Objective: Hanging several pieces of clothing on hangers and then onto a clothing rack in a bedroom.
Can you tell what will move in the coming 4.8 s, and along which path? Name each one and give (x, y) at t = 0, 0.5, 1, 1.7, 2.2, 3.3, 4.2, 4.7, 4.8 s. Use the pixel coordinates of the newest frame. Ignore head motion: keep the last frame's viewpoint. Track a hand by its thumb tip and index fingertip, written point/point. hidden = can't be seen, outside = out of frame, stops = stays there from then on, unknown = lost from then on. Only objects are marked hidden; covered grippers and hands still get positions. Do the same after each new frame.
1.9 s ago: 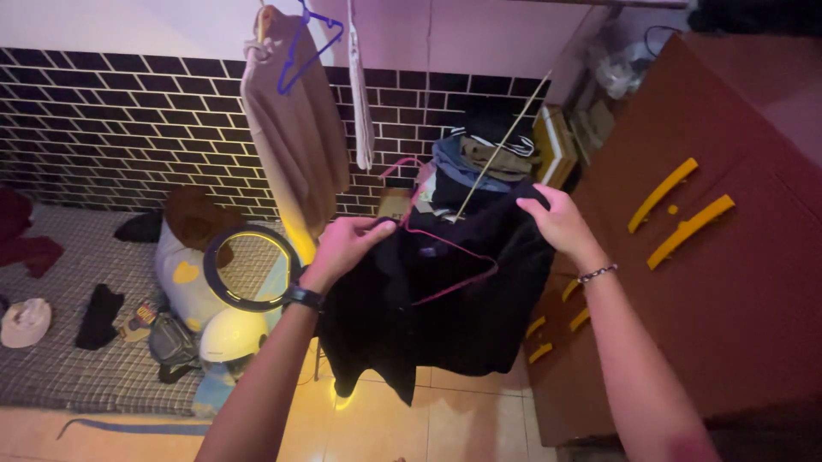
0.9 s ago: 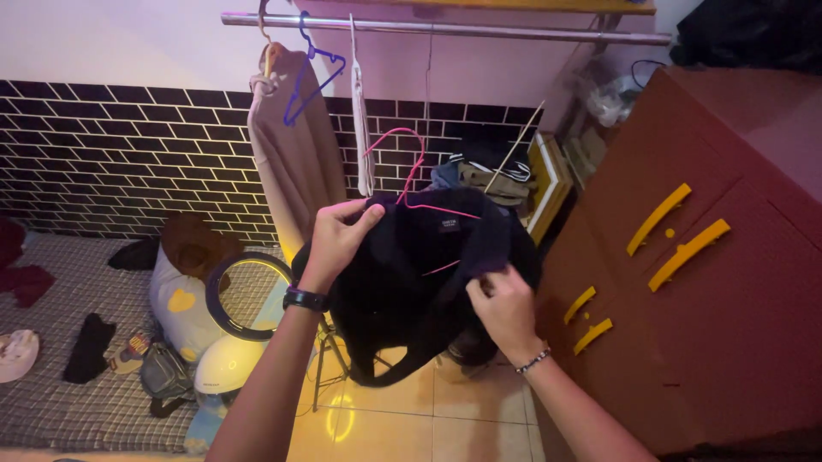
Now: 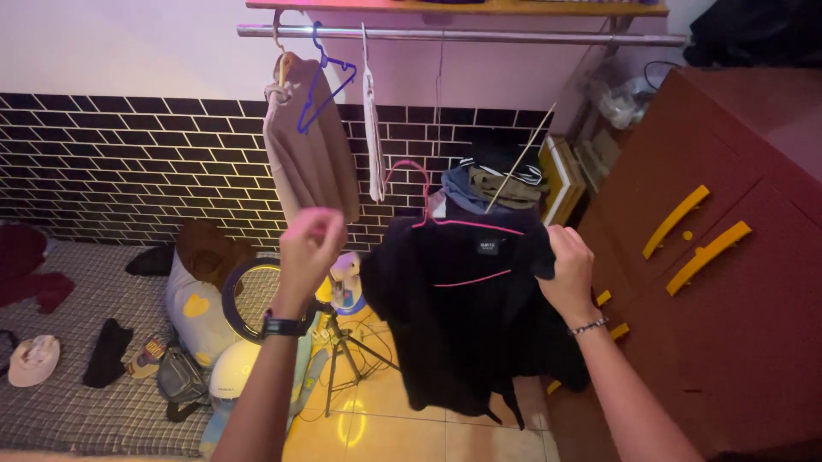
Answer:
black collared shirt: (462, 308) (462, 321) (446, 343) (440, 356) (435, 338) (452, 352) (499, 233) (509, 154) (501, 139)
pink wire hanger: (443, 234) (452, 257) (451, 275) (456, 288) (469, 284) (448, 276) (530, 133) (462, 52) (462, 52)
left hand: (345, 229)/(347, 225) (468, 202)/(459, 201) (477, 223)/(466, 225) (415, 272)/(404, 268) (412, 282)/(414, 278) (432, 259)/(438, 250) (534, 143)/(538, 138) (482, 93)/(480, 80) (459, 85)/(452, 79)
right hand: (533, 246)/(538, 236) (520, 288)/(510, 258) (467, 236)/(456, 233) (467, 236)/(464, 263) (483, 239)/(474, 267) (466, 230)/(466, 257) (506, 247)/(524, 236) (526, 150)/(527, 142) (517, 129)/(512, 122)

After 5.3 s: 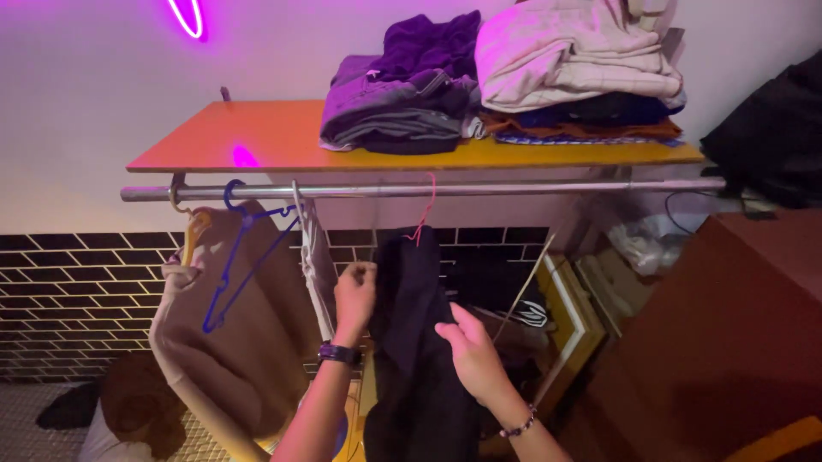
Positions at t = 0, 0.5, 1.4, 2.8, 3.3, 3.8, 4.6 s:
black collared shirt: (417, 346) (409, 341) (424, 313) stops
left hand: (373, 267)/(372, 267) (377, 262)/(377, 264) (390, 272)/(378, 268) outside outside outside outside
right hand: (438, 327)/(424, 310) (428, 305)/(429, 289) (440, 320)/(465, 296) outside outside outside outside

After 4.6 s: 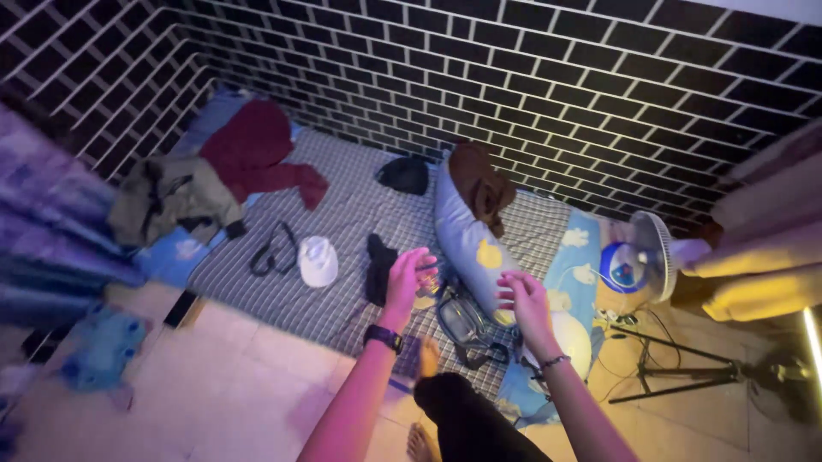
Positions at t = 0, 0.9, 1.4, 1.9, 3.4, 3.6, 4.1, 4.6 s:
dark brown shirt: (480, 184) (480, 184) (473, 174) (463, 137) (586, 269) (629, 370) outside outside
left hand: (415, 254)/(426, 250) (441, 196)/(443, 199) (449, 198)/(452, 201) (460, 168)/(452, 151) (584, 198)/(609, 180) (694, 280)/(682, 260) outside outside
right hand: (514, 278)/(504, 274) (463, 214)/(461, 220) (461, 205)/(466, 209) (457, 158)/(452, 140) (751, 219)/(728, 203) outside outside outside

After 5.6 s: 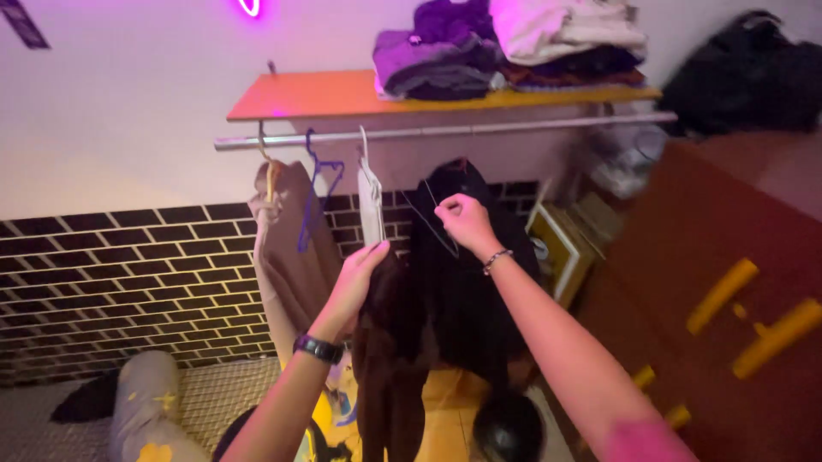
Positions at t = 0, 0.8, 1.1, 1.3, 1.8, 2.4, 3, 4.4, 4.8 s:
dark brown shirt: (392, 346) (386, 312) (380, 303) (396, 292) (395, 311) (391, 298) (475, 348) (499, 358) (462, 353)
thin silver wire hanger: (434, 218) (422, 207) (457, 212) (473, 166) (447, 268) (421, 259) (445, 266) (514, 304) (486, 311)
left hand: (384, 247)/(397, 249) (356, 225)/(363, 227) (360, 206)/(364, 207) (364, 197)/(372, 199) (311, 194)/(323, 195) (319, 172)/(317, 180) (428, 242)/(412, 245) (482, 273)/(490, 264) (465, 288)/(460, 277)
right hand: (435, 209)/(439, 210) (412, 159)/(415, 169) (456, 162)/(460, 183) (492, 154)/(495, 188) (453, 257)/(440, 265) (452, 272)/(429, 267) (451, 306)/(441, 312) (523, 278)/(542, 311) (491, 252)/(505, 282)

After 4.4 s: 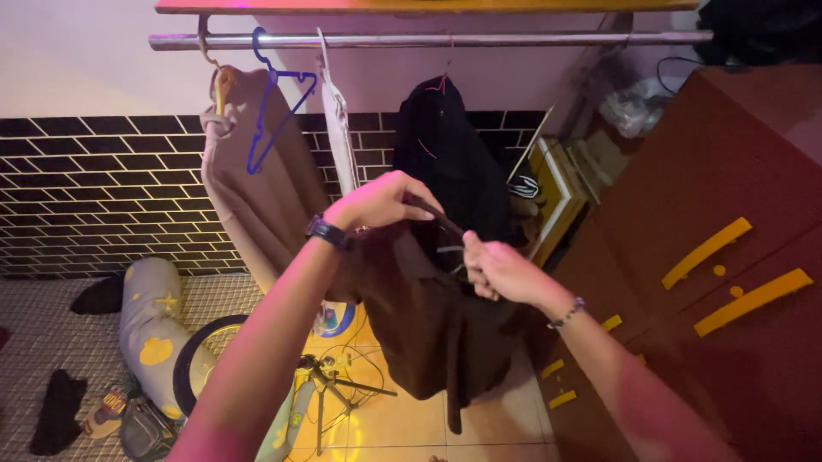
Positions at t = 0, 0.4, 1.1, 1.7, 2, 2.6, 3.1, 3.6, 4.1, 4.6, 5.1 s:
dark brown shirt: (437, 314) (383, 299) (386, 308) (403, 286) (430, 265) (480, 227) (412, 185) (394, 181) (402, 160) stops
thin silver wire hanger: (456, 261) (422, 266) (417, 266) (428, 227) (436, 200) (447, 138) (399, 81) (399, 81) (399, 81) hidden hidden
left hand: (428, 223)/(440, 214) (410, 238)/(411, 225) (417, 240)/(414, 243) (422, 250)/(419, 237) (425, 199)/(431, 191) (440, 144)/(439, 126) (376, 143)/(375, 136) (367, 153)/(368, 149) (382, 153)/(372, 145) (273, 210)/(267, 203) (31, 431)/(58, 421)
right hand: (471, 233)/(488, 270) (435, 202)/(450, 237) (427, 216)/(441, 249) (433, 178)/(439, 217) (455, 139)/(449, 170) (454, 197)/(458, 191) (396, 137)/(404, 144) (392, 139)/(402, 147) (393, 150)/(418, 128) (337, 197)/(337, 179) (184, 322)/(191, 330)

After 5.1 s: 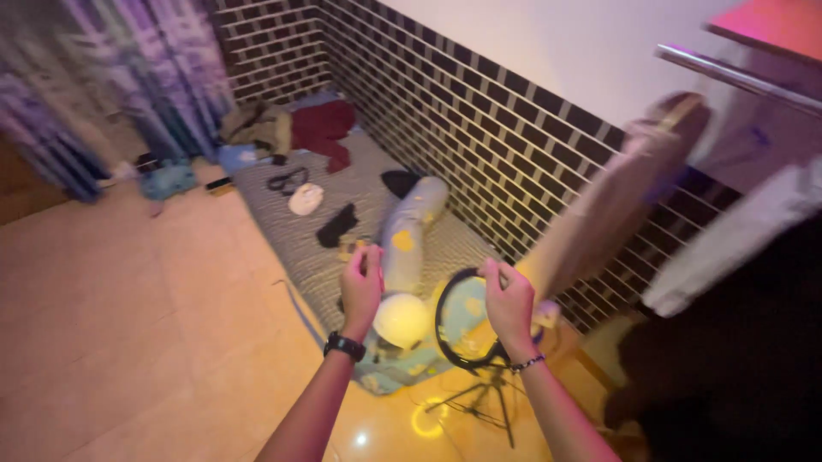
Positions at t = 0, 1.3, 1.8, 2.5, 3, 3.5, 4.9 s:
olive-grey jacket: (257, 128) (257, 128) (257, 128) (257, 128) (257, 128) (257, 128) (217, 17)
left hand: (376, 251)/(385, 256) (143, 207)/(143, 203) (144, 177)/(148, 178) (141, 49)/(150, 54) (157, 21)/(166, 26) (229, 107)/(231, 110) outside
right hand: (488, 263)/(483, 271) (265, 219)/(263, 222) (239, 160)/(241, 173) (221, 85)/(224, 97) (252, 105)/(252, 111) (251, 109)/(253, 114) outside

